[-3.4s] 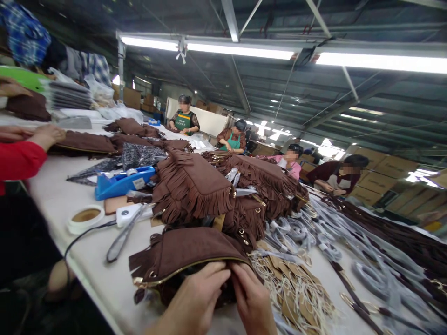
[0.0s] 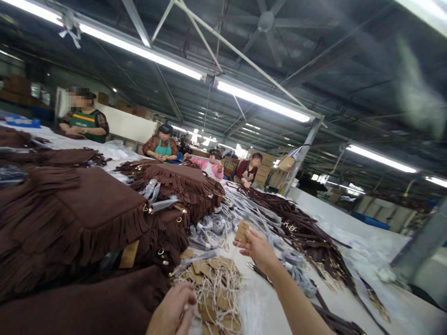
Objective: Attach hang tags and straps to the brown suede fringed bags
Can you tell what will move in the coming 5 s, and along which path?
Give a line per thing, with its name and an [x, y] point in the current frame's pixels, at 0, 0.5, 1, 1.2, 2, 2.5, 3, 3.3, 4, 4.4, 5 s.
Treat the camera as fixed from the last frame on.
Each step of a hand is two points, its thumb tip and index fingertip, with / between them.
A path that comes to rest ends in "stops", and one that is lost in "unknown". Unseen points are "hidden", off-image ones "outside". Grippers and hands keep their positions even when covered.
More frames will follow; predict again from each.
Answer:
brown suede fringed bag: [84, 305] [84, 305] [84, 305] [84, 305] outside outside outside outside outside outside outside
kraft paper hang tag with string: [242, 234] [252, 247] [241, 293] [236, 312] outside outside outside outside outside outside outside
left hand: [189, 306]/[197, 308] [207, 293]/[205, 312] [186, 302]/[184, 325] [180, 304]/outside outside outside outside [160, 329]/outside outside outside outside
right hand: [242, 230]/[239, 232] [247, 247]/[249, 248] [186, 315]/[178, 293] [183, 327]/[183, 333] outside outside outside [194, 331]/outside outside outside [180, 331]/outside

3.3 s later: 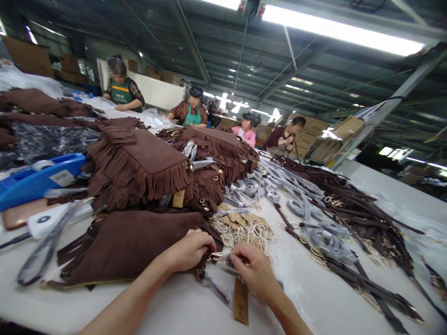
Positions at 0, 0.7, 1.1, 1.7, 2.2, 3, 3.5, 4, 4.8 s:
kraft paper hang tag with string: [241, 301] [241, 317] [239, 301] [232, 277] [229, 279] [225, 281] [226, 282] [223, 283] [230, 282]
left hand: [207, 247]/[213, 256] [204, 265]/[207, 266] [204, 256]/[208, 260] [203, 250]/[204, 253] [202, 247]/[203, 250] [202, 237]/[201, 248] [202, 237]/[200, 248] [202, 238]/[201, 249] [195, 229]/[197, 240]
right hand: [233, 254]/[233, 265] [217, 271]/[214, 279] [223, 258]/[219, 266] [223, 251]/[222, 264] [213, 259]/[213, 271] [213, 245]/[213, 255] [213, 248]/[213, 258] [206, 244]/[204, 255] [212, 254]/[208, 245]

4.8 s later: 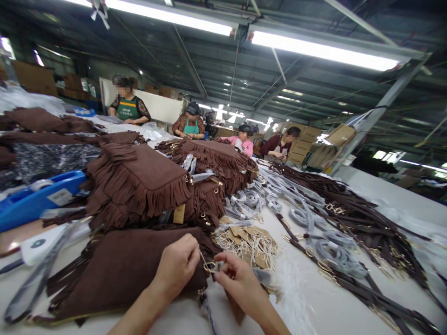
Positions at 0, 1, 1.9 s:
kraft paper hang tag with string: [236, 306] [231, 288] [227, 285]
left hand: [197, 247]/[199, 259] [207, 261]/[206, 256] [203, 260]/[204, 261]
right hand: [215, 274]/[211, 263] [207, 253]/[205, 260] [206, 253]/[208, 247]

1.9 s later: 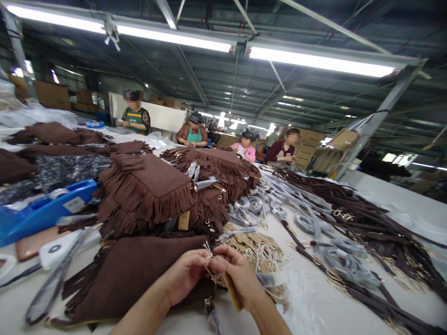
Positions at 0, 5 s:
brown suede fringed bag: [14, 167] [169, 278]
left hand: [209, 266]/[210, 267] outside
right hand: [212, 259]/[214, 253] outside

